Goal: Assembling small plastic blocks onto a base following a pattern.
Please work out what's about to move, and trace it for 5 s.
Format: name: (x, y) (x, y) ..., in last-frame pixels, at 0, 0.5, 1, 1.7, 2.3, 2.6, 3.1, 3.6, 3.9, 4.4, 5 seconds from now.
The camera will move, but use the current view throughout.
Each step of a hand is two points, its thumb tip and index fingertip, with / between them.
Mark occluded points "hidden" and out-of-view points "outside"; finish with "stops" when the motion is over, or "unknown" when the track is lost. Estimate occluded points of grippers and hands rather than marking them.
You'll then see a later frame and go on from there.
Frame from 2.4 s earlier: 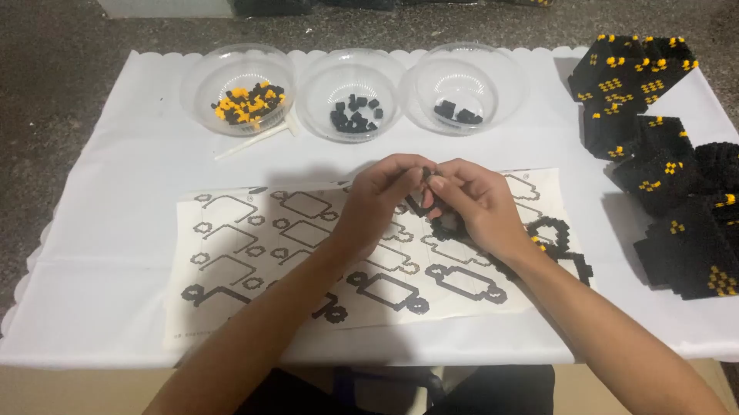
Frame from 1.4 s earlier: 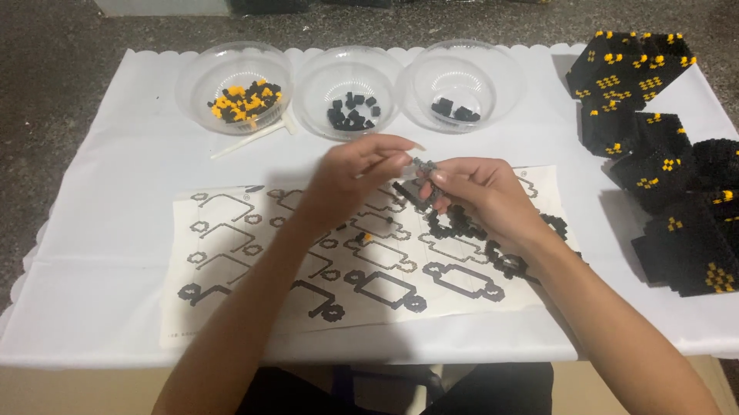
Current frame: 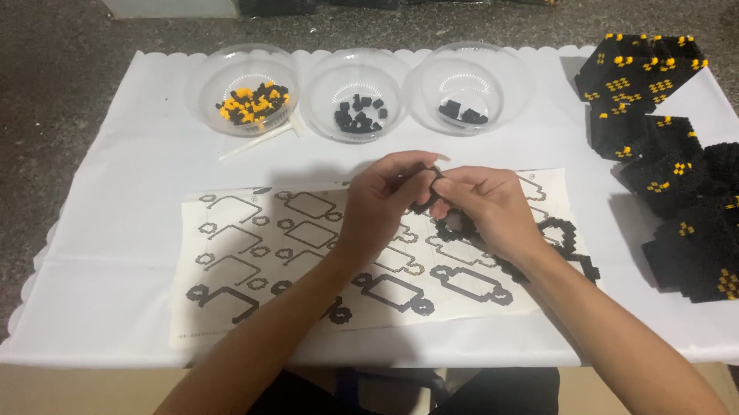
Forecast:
black block assembly: (425, 194) (425, 200) (417, 210) (421, 192) (421, 195) (424, 195) (425, 197) (429, 197) (431, 204) (434, 209) (435, 210)
tiny black block: hidden hidden hidden hidden hidden hidden hidden hidden (424, 168) (395, 271) (395, 271)
left hand: (423, 173)/(433, 163) (424, 183)/(434, 175) (424, 195)/(429, 184) (421, 177)/(424, 170) (428, 173)/(429, 169) (427, 177)/(426, 168) (428, 181)/(430, 172) (430, 178)/(425, 169) (419, 167)/(417, 155) (424, 168)/(429, 163) (436, 192)/(447, 155)
right hand: (437, 186)/(424, 188) (436, 193)/(424, 198) (432, 195)/(416, 202) (433, 192)/(422, 186) (439, 192)/(430, 186) (440, 195)/(431, 188) (439, 194)/(434, 190) (444, 193)/(441, 189) (445, 186)/(440, 179) (448, 188)/(446, 151) (444, 190)/(444, 153)

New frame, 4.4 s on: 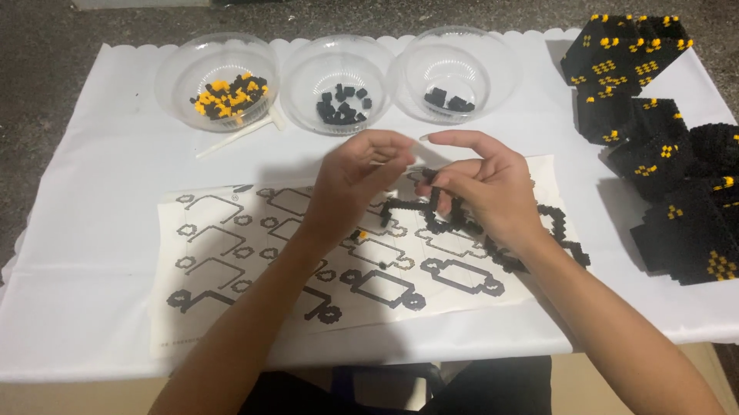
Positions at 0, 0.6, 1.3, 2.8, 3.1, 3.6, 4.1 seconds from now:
black block assembly: (420, 202) (421, 203) (423, 205) (420, 199) (406, 189) (403, 198) (406, 203)
left hand: (408, 159)/(414, 154) (422, 184)/(431, 145) (423, 190)/(426, 164) (419, 181)/(419, 172) (407, 159)/(405, 150) (411, 165)/(414, 159) (415, 181)/(416, 168)
right hand: (434, 179)/(431, 141) (431, 182)/(429, 143) (435, 186)/(433, 144) (432, 186)/(432, 144) (419, 194)/(418, 153) (420, 194)/(421, 151) (419, 202)/(420, 155)

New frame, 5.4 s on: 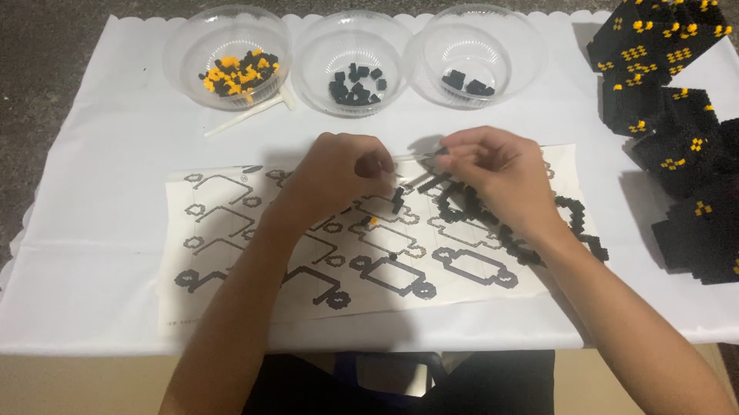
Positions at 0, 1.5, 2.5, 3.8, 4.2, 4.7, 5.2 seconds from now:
left hand: (385, 189)/(394, 169) (423, 150)/(437, 141) (428, 141)/(446, 134) (419, 150)/(430, 135) (419, 161)/(437, 147) (410, 179)/(424, 172) (416, 174)/(429, 174)
right hand: (439, 166)/(436, 148) (427, 171)/(414, 174) (424, 176)/(423, 175) (426, 167)/(419, 166) (429, 170)/(420, 169) (422, 173)/(410, 176) (431, 177)/(421, 187)

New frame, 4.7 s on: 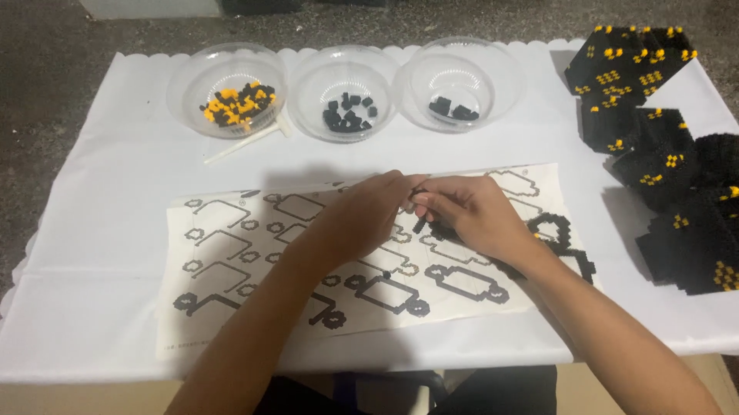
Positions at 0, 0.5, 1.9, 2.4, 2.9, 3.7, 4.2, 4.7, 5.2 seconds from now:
left hand: (400, 201)/(413, 194) (406, 196)/(419, 196) (350, 206)/(366, 187) (366, 221)/(388, 208) (396, 207)/(407, 182) (410, 187)/(410, 168) (413, 186)/(414, 157) (410, 185)/(420, 163) (414, 188)/(420, 168)
right hand: (411, 196)/(400, 199) (419, 199)/(410, 209) (431, 183)/(426, 165) (398, 228)/(390, 215) (404, 217)/(396, 202) (424, 198)/(411, 192) (427, 195)/(414, 189) (424, 192)/(409, 188) (423, 187)/(406, 185)

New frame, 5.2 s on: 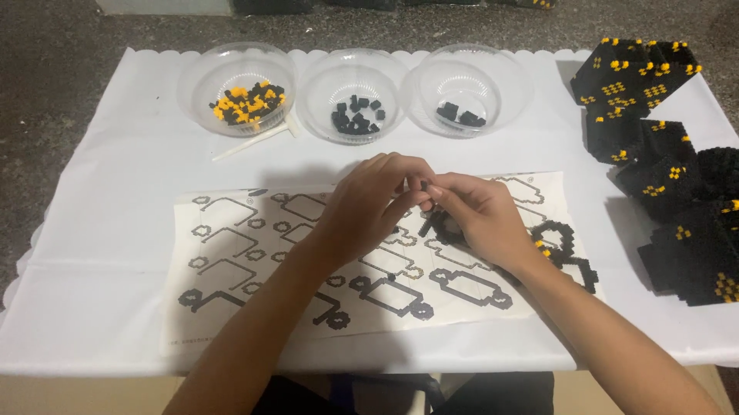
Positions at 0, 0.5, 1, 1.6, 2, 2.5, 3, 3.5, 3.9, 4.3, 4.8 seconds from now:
black block assembly: (428, 211) (429, 210) (431, 213) (436, 212) (433, 212) (431, 214) (431, 226) (429, 221) (427, 223) (429, 229) (424, 202)
small black brick: hidden hidden hidden hidden hidden (425, 184) (144, 170) (39, 239) (57, 238) stops
left hand: (422, 193)/(430, 173) (420, 190)/(428, 172) (421, 196)/(433, 184) (428, 195)/(436, 188) (427, 195)/(429, 185) (429, 190)/(433, 178) (174, 165)/(133, 149) (48, 239)/(58, 224) (357, 200)/(360, 190) (408, 220)/(415, 198) (422, 199)/(416, 180)
right hand: (431, 192)/(414, 189) (430, 191)/(412, 191) (430, 189)/(418, 197) (435, 190)/(421, 198) (436, 188)/(419, 195) (433, 185)/(420, 193) (421, 213)/(411, 199) (431, 204)/(420, 187) (427, 219)/(427, 198) (430, 219)/(426, 201) (430, 208)/(418, 192)

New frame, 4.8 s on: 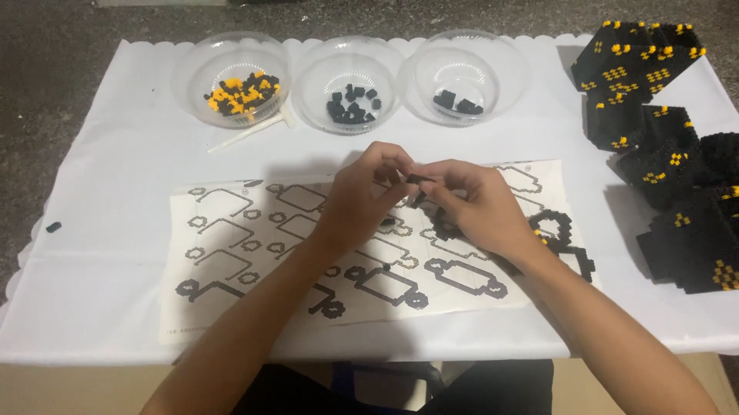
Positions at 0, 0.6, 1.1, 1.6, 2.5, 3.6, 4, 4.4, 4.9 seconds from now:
left hand: (414, 186)/(409, 167) (410, 170)/(417, 159) (405, 173)/(415, 161) (404, 165)/(414, 158) (412, 177)/(414, 151) (405, 170)/(409, 161) (404, 167)/(409, 157) (405, 163)/(414, 160) (411, 173)/(414, 173)
right hand: (422, 195)/(410, 179) (425, 185)/(411, 184) (419, 191)/(405, 191) (418, 193)/(406, 191) (417, 187)/(406, 187) (426, 175)/(422, 170) (432, 179)/(424, 164) (431, 179)/(430, 161) (429, 181)/(430, 166)

